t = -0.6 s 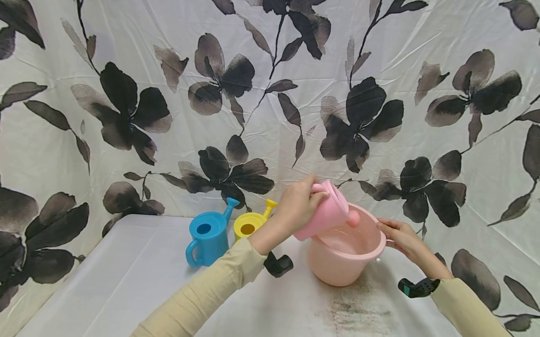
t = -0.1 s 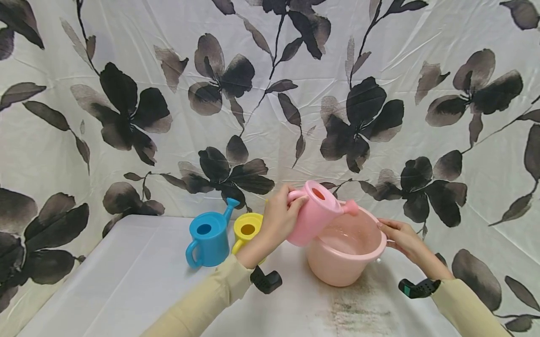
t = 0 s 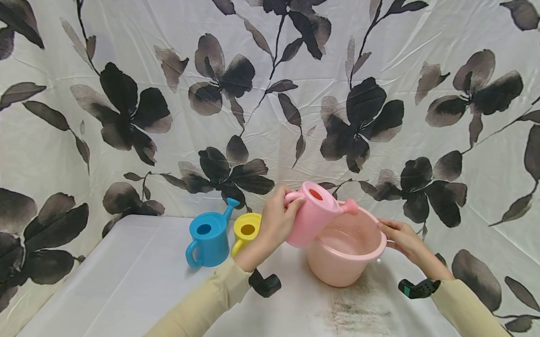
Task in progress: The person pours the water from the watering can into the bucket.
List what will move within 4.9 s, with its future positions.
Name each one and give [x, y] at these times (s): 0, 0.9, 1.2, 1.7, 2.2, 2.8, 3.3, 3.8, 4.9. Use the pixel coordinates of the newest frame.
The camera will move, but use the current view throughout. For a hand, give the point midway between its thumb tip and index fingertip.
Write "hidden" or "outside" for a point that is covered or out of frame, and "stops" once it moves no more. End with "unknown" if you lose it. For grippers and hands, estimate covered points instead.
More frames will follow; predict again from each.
pink watering can: [310, 215] [296, 218] [289, 218] [252, 215] [200, 214] [155, 221] [160, 228] [165, 232] hidden
left hand: [292, 197] [270, 209] [262, 212] [222, 215] [170, 217] [125, 226] [132, 231] [140, 234] unknown

